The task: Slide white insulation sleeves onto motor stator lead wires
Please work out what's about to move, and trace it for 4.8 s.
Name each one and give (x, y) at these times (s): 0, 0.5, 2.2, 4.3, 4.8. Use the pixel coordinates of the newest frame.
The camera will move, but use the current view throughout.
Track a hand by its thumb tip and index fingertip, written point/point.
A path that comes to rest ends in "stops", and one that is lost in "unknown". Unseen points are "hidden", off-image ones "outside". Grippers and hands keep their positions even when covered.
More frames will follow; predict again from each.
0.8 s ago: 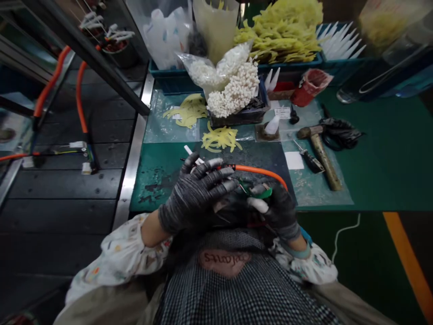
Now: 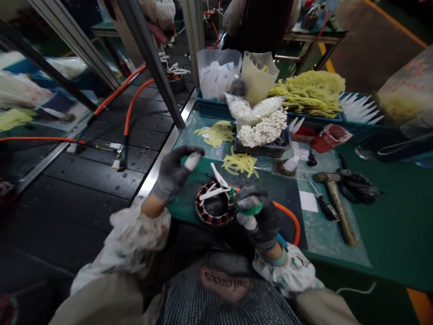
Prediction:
motor stator with orange cable: (216, 205) (216, 205) (212, 204) (233, 221) (228, 218)
curved green circuit board: (249, 209) (240, 199) (206, 208) (228, 240) (222, 237)
left hand: (197, 156)/(202, 155) (205, 135)/(203, 130) (202, 237)/(209, 232) (233, 237)/(238, 200) (229, 241)/(234, 201)
right hand: (236, 213)/(237, 213) (243, 201)/(237, 199) (208, 215)/(203, 206) (231, 226)/(241, 197) unknown

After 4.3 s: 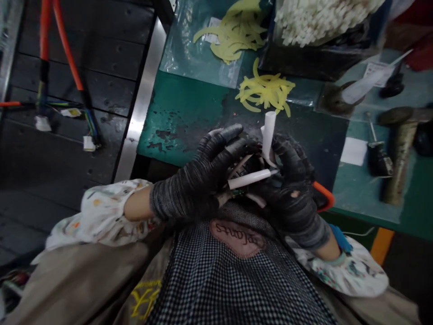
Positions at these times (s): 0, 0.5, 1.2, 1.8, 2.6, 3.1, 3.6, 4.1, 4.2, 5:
motor stator with orange cable: (249, 172) (242, 168) (267, 171) (268, 169) (260, 163) (224, 128) (224, 128) (227, 130) (225, 129) (223, 129)
curved green circuit board: (238, 193) (231, 190) (257, 190) (257, 189) (248, 185) (217, 141) (213, 137) (230, 147) (233, 144) hidden
white cable tie: hidden hidden hidden hidden hidden hidden hidden hidden (420, 11) (240, 128)
left hand: (245, 190)/(260, 143) (240, 195)/(253, 145) (266, 187)/(277, 149) (266, 192)/(281, 154) (258, 193)/(267, 149) (224, 141)/(216, 76) (221, 157)/(229, 144) (213, 153)/(231, 148) (223, 155)/(232, 145) (236, 155)/(240, 149)

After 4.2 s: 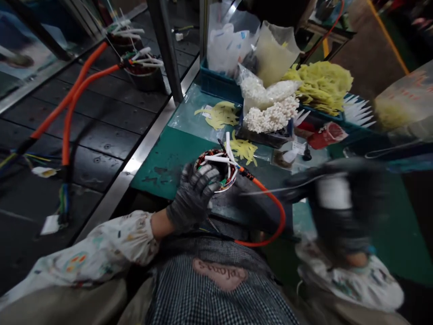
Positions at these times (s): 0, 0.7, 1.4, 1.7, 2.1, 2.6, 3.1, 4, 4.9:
white cable tie: (297, 136) (226, 172) (225, 194) (226, 192) (227, 188) (226, 190) (225, 190) (222, 191) (242, 178)
left hand: (213, 191)/(220, 184) (224, 192)/(227, 187) (226, 190)/(234, 179) (227, 188)/(236, 175) (227, 190)/(231, 180) (224, 192)/(228, 183) (224, 191)/(225, 185) (221, 189)/(220, 189) (197, 181)/(205, 185)

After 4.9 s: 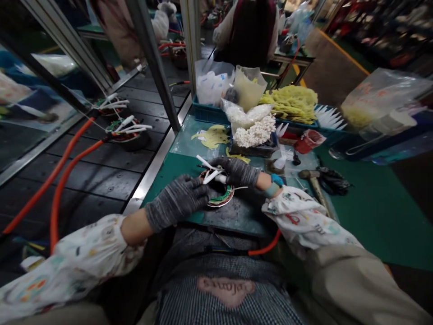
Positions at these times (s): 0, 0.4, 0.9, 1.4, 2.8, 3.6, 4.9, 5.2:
curved green circuit board: (222, 197) (223, 195) (228, 192) (229, 192) (230, 193) hidden (226, 196) (229, 192)
white cable tie: (239, 188) (240, 187) (242, 176) (244, 175) (246, 178) (250, 175) (245, 178) (245, 177)
white cable tie: hidden hidden hidden (227, 140) (223, 215) (222, 203) (223, 210) (222, 208)
left hand: (200, 196)/(207, 199) (211, 207)/(208, 202) (219, 202)/(217, 196) (218, 201)/(216, 196) (219, 206)/(216, 198) (220, 205)/(219, 198) (206, 200)/(202, 187) (223, 180)/(224, 172)
right hand: (216, 177)/(206, 167) (244, 165)/(236, 163) (234, 136)/(229, 133) (230, 135)/(226, 133) (233, 240)/(226, 237) (223, 193)/(219, 192) (289, 161)/(293, 160) (278, 161)/(283, 161)

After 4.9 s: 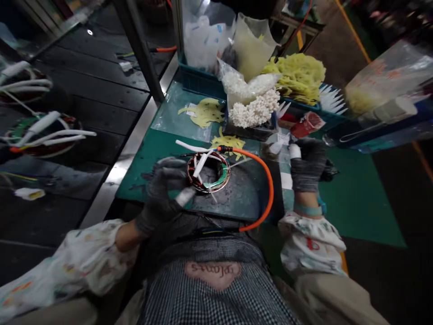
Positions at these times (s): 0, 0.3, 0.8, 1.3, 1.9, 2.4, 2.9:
motor stator with orange cable: (208, 172) (211, 171) (212, 165) (212, 195) (216, 193) (236, 185) (242, 178)
curved green circuit board: (218, 181) (221, 177) (220, 175) (224, 182) (229, 189) (234, 197) (239, 190)
white cable tie: (239, 162) (240, 161) (244, 163) (243, 215) (249, 201) hidden hidden
white cable tie: (214, 197) (213, 194) (211, 187) (209, 232) (213, 228) (230, 224) (240, 218)
small white glue bottle: (275, 148) (275, 143) (230, 195) (229, 216) (236, 212) (258, 200) (271, 193)
left hand: (194, 186)/(190, 172) (216, 165)/(216, 154) (209, 162)/(218, 149) (209, 199)/(219, 173) (216, 193)/(224, 174) (255, 176)/(247, 168) (265, 164)/(249, 159)
right hand: (287, 144)/(291, 144) (273, 144)/(278, 144) (229, 204)/(231, 197) (221, 222)/(222, 207) (231, 214)/(232, 204) (249, 201)/(250, 191) (265, 193)/(266, 188)

